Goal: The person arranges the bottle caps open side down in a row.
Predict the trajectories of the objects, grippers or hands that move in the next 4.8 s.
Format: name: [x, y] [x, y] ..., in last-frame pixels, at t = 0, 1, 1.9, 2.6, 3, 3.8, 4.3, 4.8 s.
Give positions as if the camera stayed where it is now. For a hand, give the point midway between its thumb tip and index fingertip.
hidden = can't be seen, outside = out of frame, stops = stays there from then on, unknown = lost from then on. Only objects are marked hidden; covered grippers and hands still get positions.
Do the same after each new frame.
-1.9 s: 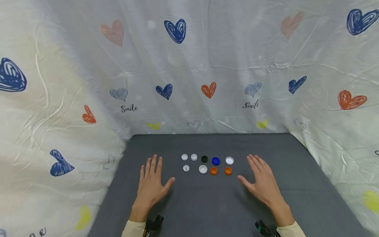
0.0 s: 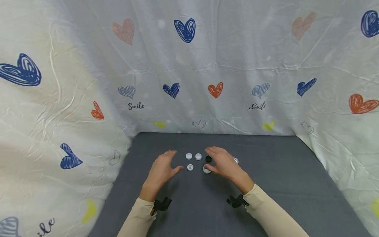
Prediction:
small white bottle cap with a printed code: [190, 167] [190, 167] [190, 167] [190, 167] [190, 168] [190, 166] [192, 169] [195, 175]
left hand: [178, 160] [182, 163] [186, 165] [187, 169] [187, 169] [187, 167] [189, 170] [192, 175]
right hand: [204, 159] [195, 164] [194, 170] [193, 169] [192, 170] [191, 167] [191, 169] [195, 175]

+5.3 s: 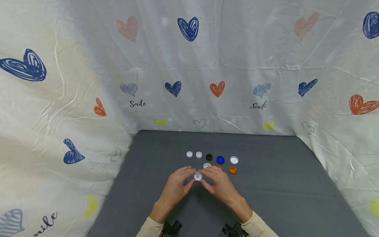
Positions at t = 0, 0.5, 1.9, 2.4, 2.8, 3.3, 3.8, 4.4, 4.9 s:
small white bottle cap with a printed code: [198, 176] [199, 174] [199, 176] [195, 179] [187, 188] [184, 196] [184, 200] stops
left hand: [195, 177] [196, 176] [196, 178] [193, 180] [186, 189] [182, 198] [182, 202] [181, 195] [185, 176]
right hand: [198, 177] [199, 175] [199, 177] [195, 180] [187, 189] [183, 197] [183, 201] [186, 199] [198, 180]

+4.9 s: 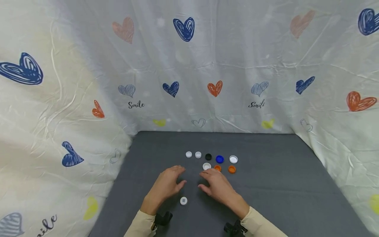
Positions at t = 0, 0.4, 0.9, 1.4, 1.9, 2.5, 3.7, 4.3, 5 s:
large white bottle cap: [207, 167] [207, 167] [207, 167] [207, 167] [207, 167] [207, 165] [205, 172] [205, 181] [206, 181]
left hand: [184, 176] [191, 168] [201, 165] [202, 167] [202, 170] [203, 168] [201, 174] [201, 181] [202, 181]
right hand: [197, 180] [206, 169] [211, 165] [210, 168] [210, 171] [208, 169] [205, 174] [205, 182] [206, 182]

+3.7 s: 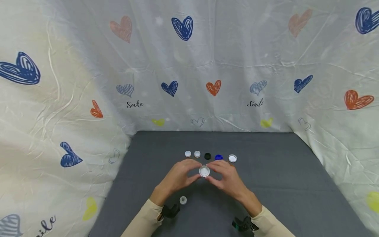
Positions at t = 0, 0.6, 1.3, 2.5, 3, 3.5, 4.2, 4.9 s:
large white bottle cap: [204, 171] [204, 180] [206, 180] [206, 180] [203, 186] [197, 202] [197, 210] [198, 210]
left hand: [200, 173] [201, 181] [201, 180] [201, 180] [200, 187] [194, 204] [194, 212] [198, 192]
right hand: [204, 173] [204, 181] [205, 181] [206, 181] [203, 188] [197, 205] [197, 211] [208, 192]

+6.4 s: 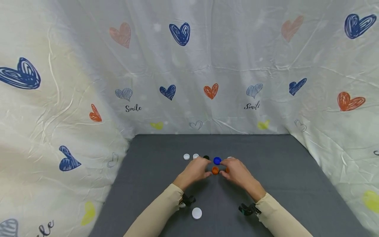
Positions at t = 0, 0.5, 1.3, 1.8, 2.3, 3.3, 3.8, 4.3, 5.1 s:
orange bottle cap: [215, 170] [215, 170] [215, 171] [215, 170] [214, 169] [208, 167] stops
left hand: [211, 169] [212, 170] [211, 172] [213, 171] [212, 169] [206, 168] [204, 168] stops
right hand: [219, 169] [218, 169] [216, 172] [215, 171] [214, 171] [208, 168] stops

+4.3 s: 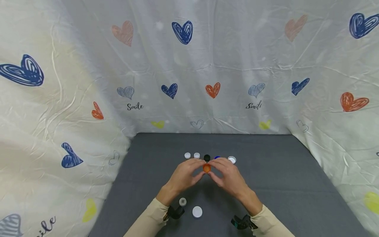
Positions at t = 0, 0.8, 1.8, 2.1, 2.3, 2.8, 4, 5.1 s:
orange bottle cap: [207, 169] [208, 167] [207, 170] [209, 170] [209, 170] [211, 177] [215, 211] [214, 212]
left hand: [204, 169] [204, 168] [204, 171] [204, 170] [205, 170] [208, 178] [211, 213] [211, 184]
right hand: [207, 169] [208, 168] [208, 172] [209, 171] [210, 171] [211, 179] [214, 213] [225, 189]

